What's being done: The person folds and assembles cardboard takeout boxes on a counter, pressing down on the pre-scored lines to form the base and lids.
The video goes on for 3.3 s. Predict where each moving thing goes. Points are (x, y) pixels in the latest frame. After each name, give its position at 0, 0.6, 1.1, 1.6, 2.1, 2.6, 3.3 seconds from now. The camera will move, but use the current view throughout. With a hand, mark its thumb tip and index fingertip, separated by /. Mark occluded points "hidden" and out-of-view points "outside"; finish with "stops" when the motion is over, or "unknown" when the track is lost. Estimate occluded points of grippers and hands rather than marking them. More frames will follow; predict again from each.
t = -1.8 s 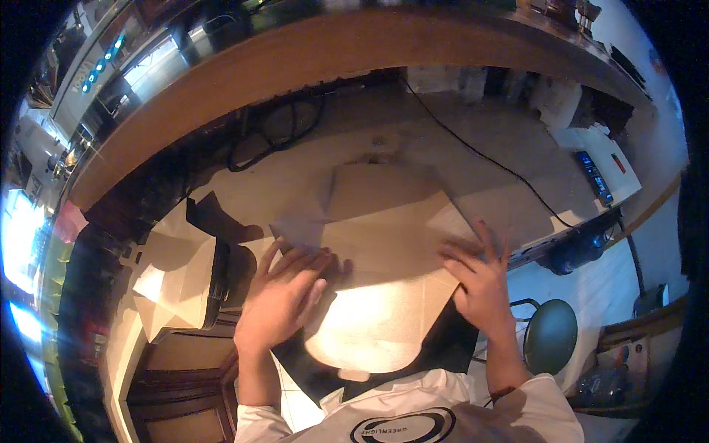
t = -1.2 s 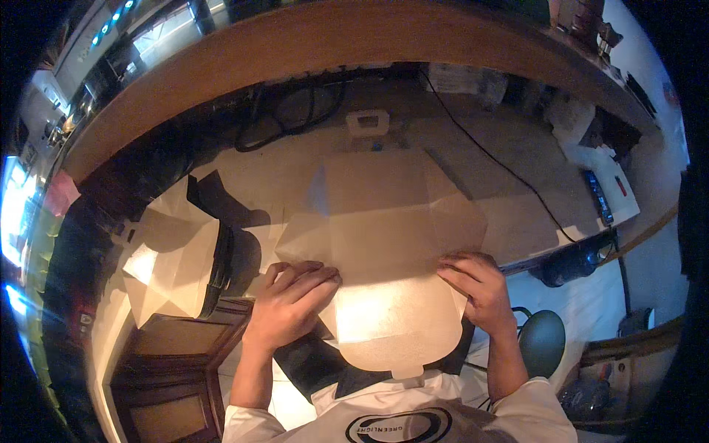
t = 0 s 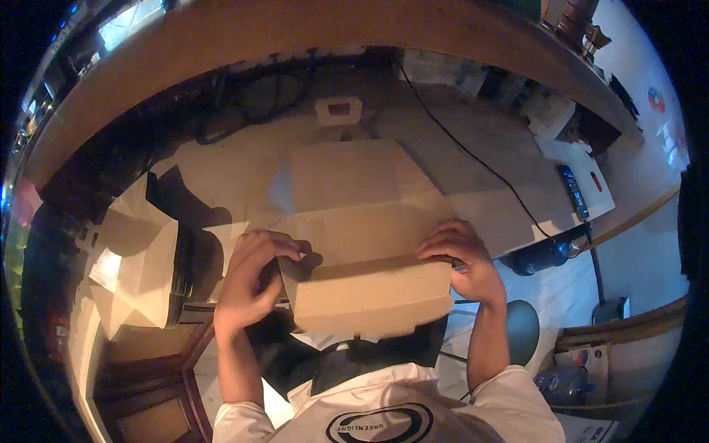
left hand: (278, 278)/(292, 256) (285, 297)/(291, 275) (288, 285)/(291, 271) (295, 281)/(285, 261) (303, 266)/(285, 237) (311, 254)/(282, 206) (311, 255)/(281, 210)
right hand: (434, 267)/(422, 251) (437, 261)/(430, 242) (443, 255)/(430, 232) (450, 251)/(439, 235) (418, 255)/(434, 231) (400, 252)/(423, 206) (405, 242)/(419, 200)

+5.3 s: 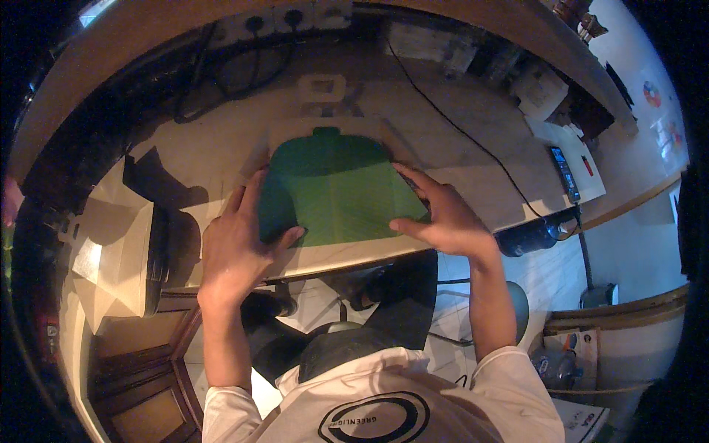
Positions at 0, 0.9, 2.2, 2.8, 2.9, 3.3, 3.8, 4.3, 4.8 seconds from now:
left hand: (295, 234)/(260, 171) (247, 269)/(270, 224) (259, 224)/(259, 188) (282, 233)/(259, 204) (278, 241)/(257, 215) (287, 263)/(274, 235) (285, 221)/(276, 177) (358, 276)/(339, 224) (356, 276)/(344, 227)
right hand: (391, 229)/(394, 167) (426, 244)/(416, 197) (405, 211)/(409, 195) (393, 217)/(413, 185) (396, 223)/(417, 189) (402, 241)/(412, 224) (394, 210)/(398, 174) (356, 265)/(353, 230) (369, 279)/(377, 231)

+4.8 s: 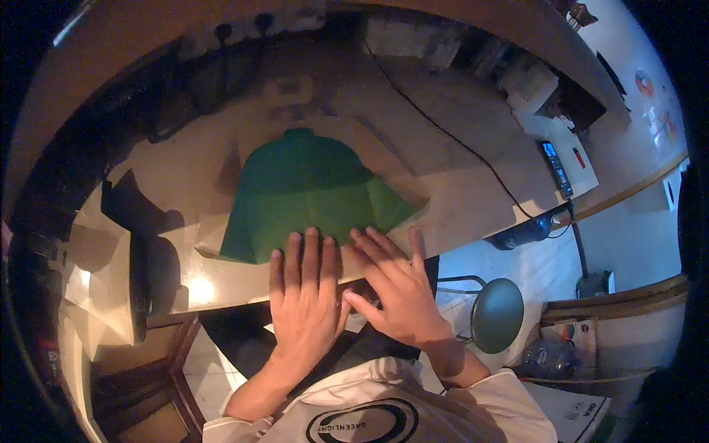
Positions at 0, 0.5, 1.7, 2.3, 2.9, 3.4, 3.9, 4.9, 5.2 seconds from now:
green and brown cardboard box blank: (312, 213) (313, 219) (354, 231) (316, 225) (311, 227) (320, 230) (296, 236) (302, 233) (303, 231)
left hand: (342, 291)/(325, 242) (260, 323)/(228, 289) (301, 334)/(298, 289) (305, 365)/(297, 320) (181, 356)/(175, 329) (256, 325)/(278, 279) (244, 305)/(240, 268) (242, 294)/(233, 272) (246, 271)/(227, 255)
right hand: (354, 295)/(359, 246) (413, 260)/(407, 241) (516, 269)/(518, 234) (485, 390)/(488, 331) (371, 309)/(355, 298) (418, 273)/(393, 253) (393, 264)/(381, 245) (389, 261)/(390, 242) (371, 245)/(379, 220)

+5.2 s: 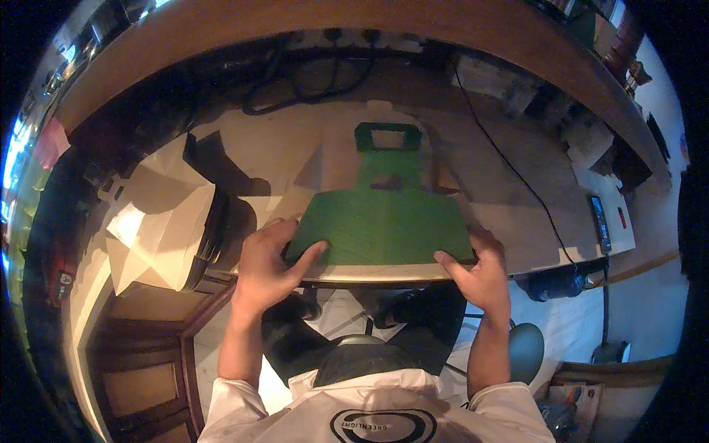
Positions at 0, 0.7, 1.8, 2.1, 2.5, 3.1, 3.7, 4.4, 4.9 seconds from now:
green and brown cardboard box blank: (382, 229) (379, 229) (389, 219) (391, 220) (384, 221) (396, 222) (400, 210) (406, 206) (407, 216)
stack of green and brown cardboard box blanks: (160, 218) (160, 218) (167, 218) (160, 224) (160, 226) (179, 247) (177, 223) (167, 227) (167, 225)
left hand: (319, 252)/(304, 233) (328, 251)/(309, 214) (249, 244)/(225, 178) (243, 265)/(208, 200) (188, 302)/(193, 245) (90, 290)/(84, 271) (109, 213)/(89, 201) (189, 195)/(170, 166) (187, 299)/(160, 247)
right hand: (437, 255)/(447, 235) (428, 249)/(448, 227) (469, 261)/(465, 249) (469, 264)/(459, 249) (471, 266)/(458, 251) (475, 266)/(464, 250) (487, 260)/(476, 246) stops

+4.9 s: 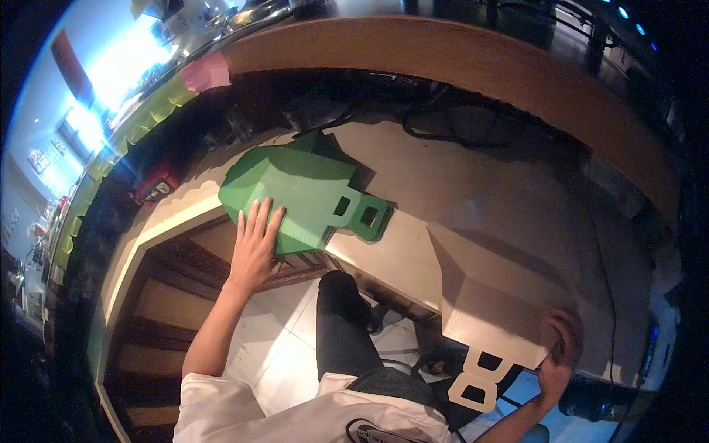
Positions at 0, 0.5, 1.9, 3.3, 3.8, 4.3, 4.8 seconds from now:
stack of green and brown cardboard box blanks: (291, 193) (287, 193) (265, 238) (291, 182) (311, 190) (304, 185) (304, 185)
left hand: (280, 261)/(280, 208) (253, 254)/(276, 212) (185, 208)/(192, 209) (292, 137)/(273, 125) (330, 144)/(303, 128) (359, 150)/(364, 109) (417, 264)/(453, 247)
right hand: (550, 342)/(551, 323) (544, 345)/(551, 326) (545, 344)/(545, 324) (536, 331)/(545, 316) (538, 340)/(550, 323) (532, 342)/(538, 319) (541, 337)/(544, 314)

